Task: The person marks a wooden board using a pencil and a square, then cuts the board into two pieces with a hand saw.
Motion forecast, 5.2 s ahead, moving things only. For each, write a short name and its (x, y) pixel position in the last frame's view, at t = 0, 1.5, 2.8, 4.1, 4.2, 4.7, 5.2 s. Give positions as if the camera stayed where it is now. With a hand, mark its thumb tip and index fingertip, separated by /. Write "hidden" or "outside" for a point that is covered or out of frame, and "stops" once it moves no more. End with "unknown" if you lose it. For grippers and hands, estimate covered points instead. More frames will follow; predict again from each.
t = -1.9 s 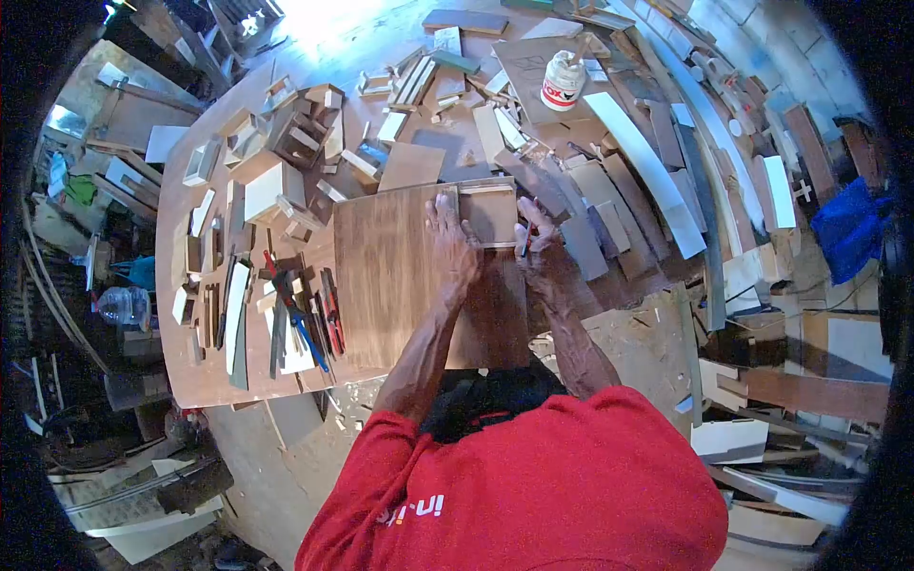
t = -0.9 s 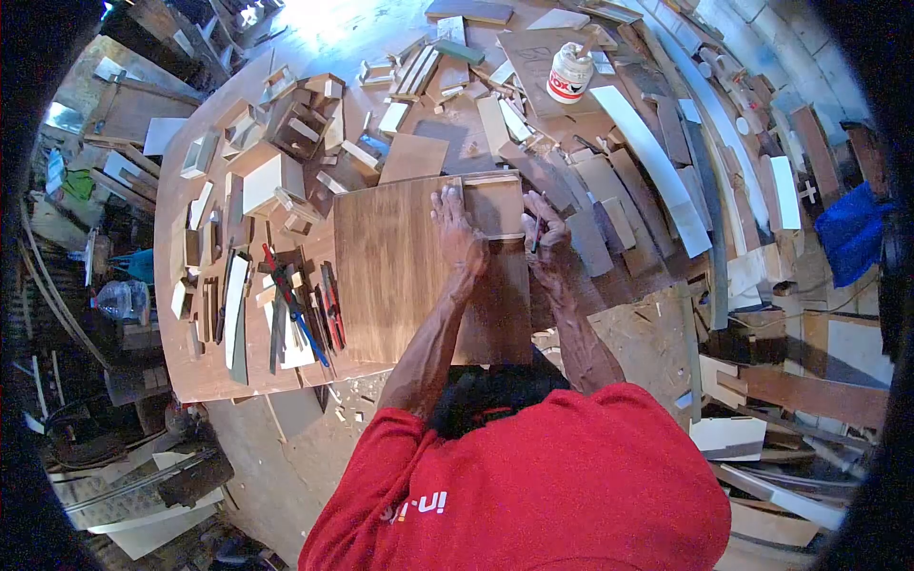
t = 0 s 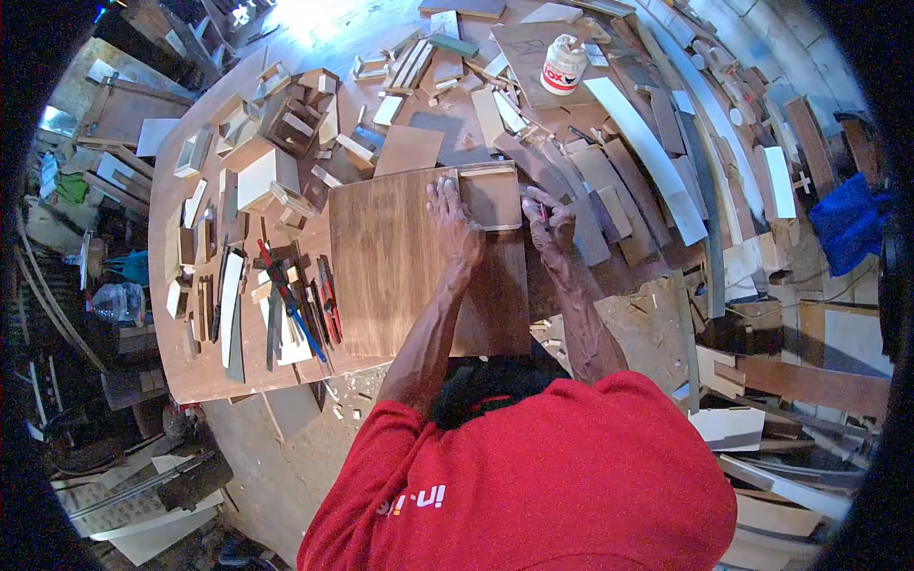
red pencil: (543, 211) (531, 205) (515, 166) (428, 154) (427, 158) (430, 158) (547, 210)
left hand: (464, 208)/(451, 179) (501, 238)/(494, 209) (501, 239)/(488, 217) (521, 238)/(460, 205) (519, 232)/(461, 207) (516, 228)/(471, 210) (458, 214)/(437, 189)
right hand: (527, 204)/(532, 192) (513, 205)/(519, 193) (520, 166)/(519, 159) (436, 173)/(437, 169) (435, 171)/(433, 167) (438, 172)/(437, 166) (524, 195)/(522, 195)

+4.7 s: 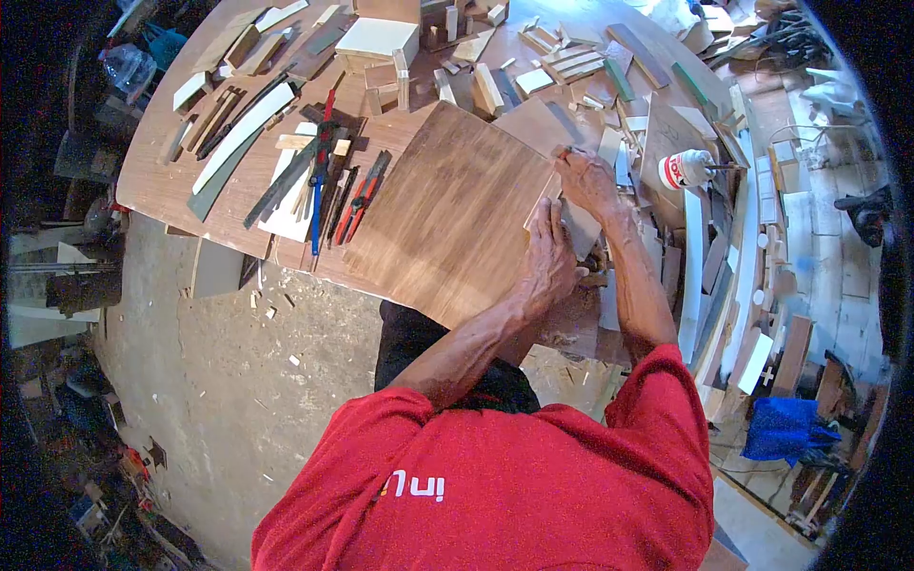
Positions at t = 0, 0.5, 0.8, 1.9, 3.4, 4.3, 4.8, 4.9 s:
small shallow wooden tray: (577, 223) (574, 221) (576, 221) (246, 142) (251, 157) stops
red pencil: (563, 154) (626, 270) (623, 279) (365, 224) (307, 218) (357, 187) stops
metal try square with black handle: (284, 181) (284, 181) (284, 181) (284, 181) (308, 147) (312, 151) (308, 143) (305, 141)
left hand: (585, 262)/(560, 221) (549, 216)/(550, 182) (554, 216)/(555, 176) (221, 164)/(204, 146) (301, 178)/(306, 179) (295, 174)/(291, 150) (288, 174)/(279, 168) (283, 176)/(274, 168)
right hand: (561, 170)/(560, 164) (620, 247)/(614, 244) (620, 261)/(611, 261) (356, 219)/(354, 216) (296, 210)/(309, 181) (314, 203)/(334, 199) stops

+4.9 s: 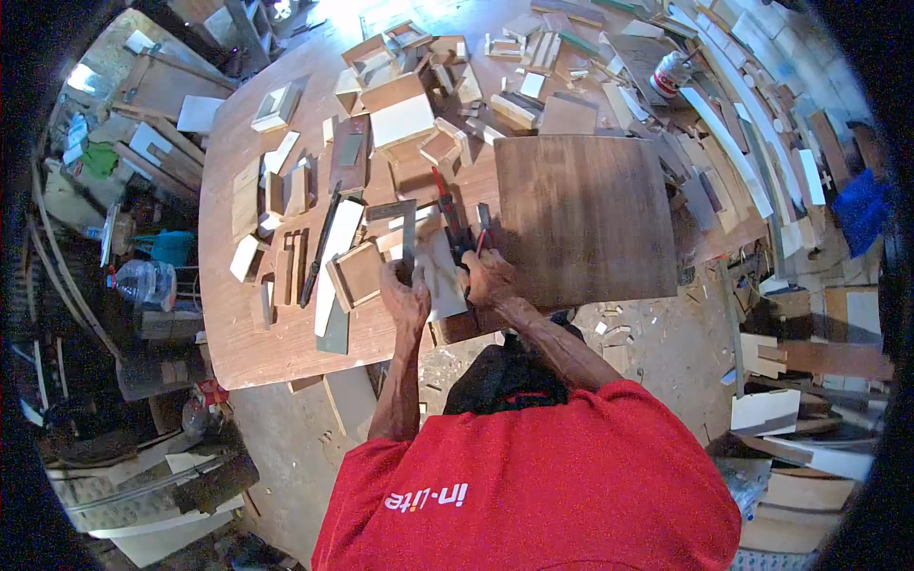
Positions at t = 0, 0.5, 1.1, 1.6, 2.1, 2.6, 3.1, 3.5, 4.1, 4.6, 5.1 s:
red pencil: (481, 241) (598, 212) (675, 256) (669, 261) (683, 230) (688, 173) (632, 213) stops
metal try square with black handle: (408, 233) (482, 228) (622, 255) (617, 212) (629, 213) (627, 190) (594, 162) (597, 174) (596, 165) stops
left hand: (419, 266)/(404, 266) (469, 268)/(463, 255) (597, 241)/(607, 235) (618, 178)/(620, 166) (595, 156)/(605, 175) (633, 190)/(628, 171) (614, 163)/(606, 154) (607, 169)/(588, 161) (604, 164)/(580, 120) (604, 167)/(589, 127) (602, 160)/(591, 126)
right hand: (460, 272)/(469, 264) (566, 237)/(568, 222) (660, 268)/(659, 261) (652, 252)/(650, 254) (665, 234)/(668, 226) (669, 182)/(664, 169) (600, 190)/(611, 170) (613, 211)/(621, 193) (606, 206)/(621, 195) (608, 212)/(623, 198) (614, 208)/(624, 194)

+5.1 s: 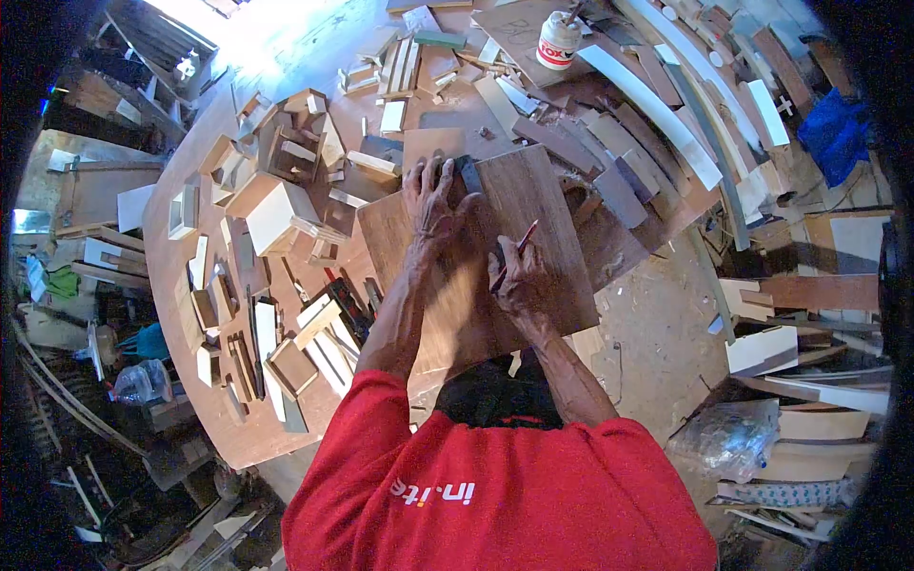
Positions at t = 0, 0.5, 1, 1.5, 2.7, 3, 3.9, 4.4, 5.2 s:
red pencil: (516, 254) (517, 247) (518, 250) (518, 248) (589, 258) (556, 227) (500, 186) (502, 183) (530, 245)
left hand: (475, 197)/(451, 162) (465, 183)/(450, 156) (465, 183)/(450, 152) (463, 184)/(454, 153) (487, 245)/(475, 186) (487, 248)/(475, 187) (484, 230)/(478, 190) unknown
right hand: (495, 258)/(506, 235) (495, 254)/(504, 231) (493, 259)/(504, 235) (495, 256)/(505, 232) (595, 244)/(585, 242) (554, 222)/(549, 219) (491, 183)/(487, 180) (489, 177)/(487, 174) (511, 240)/(513, 237)

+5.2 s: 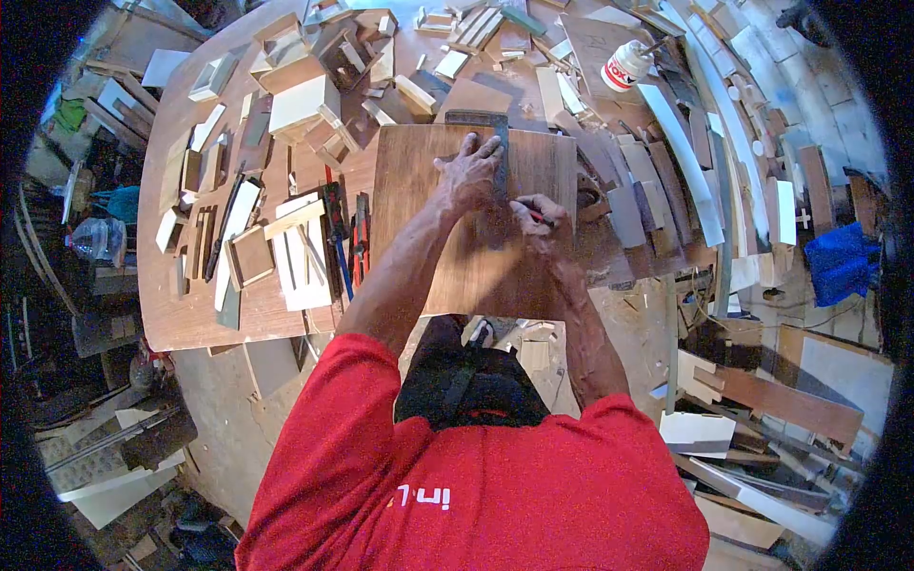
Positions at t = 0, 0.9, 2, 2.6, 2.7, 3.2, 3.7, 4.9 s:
red pencil: (534, 214) (532, 209) (530, 121) (532, 133) (533, 133) (537, 188) (541, 242) (539, 280)
left hand: (494, 191)/(500, 149) (494, 197)/(504, 149) (491, 187)/(501, 152) (495, 182)/(503, 150) (495, 182)/(502, 149) (493, 186)/(502, 150) (489, 203)/(504, 150) (471, 115)/(473, 105)
right hand: (519, 202)/(521, 201) (515, 209)/(518, 211) (520, 121)/(523, 121) (525, 131)/(524, 129) (525, 131)/(523, 129) (523, 182)/(519, 179) (524, 236)/(523, 235) (522, 283)/(522, 285)

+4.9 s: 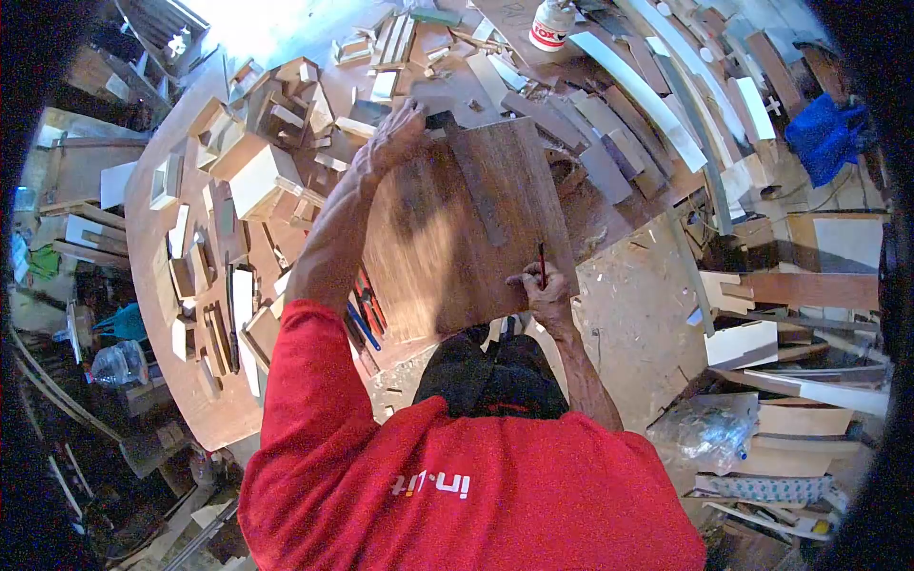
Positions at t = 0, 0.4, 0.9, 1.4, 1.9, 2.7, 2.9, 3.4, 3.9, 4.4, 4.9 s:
red pencil: (543, 266) (556, 265) (574, 303) (537, 222) (548, 171) (540, 308) (576, 315) (604, 342) (586, 348) (528, 326) (524, 316)
metal try square with black handle: (468, 168) (436, 106) (472, 230) (455, 274) (449, 266) (510, 273) (553, 267) (590, 294) (559, 302) (494, 282) (494, 272)
left hand: (421, 132)/(419, 121) (377, 96)/(372, 76) (451, 284)/(461, 262) (462, 326)/(466, 309) (462, 325)/(464, 311) (509, 347)/(517, 324) (476, 316)/(466, 295) (458, 301)/(446, 284) (457, 299)/(448, 282) (478, 307)/(464, 269) (495, 301)/(484, 251)
right hand: (528, 274)/(529, 276) (531, 271)/(527, 272) (550, 315)/(542, 315) (529, 227)/(529, 237) (530, 178)/(519, 185) (520, 313)/(517, 324) (554, 318)/(548, 327) (590, 337)/(584, 350) (568, 350)/(563, 361) (514, 327)/(513, 342) (509, 315)/(503, 335)

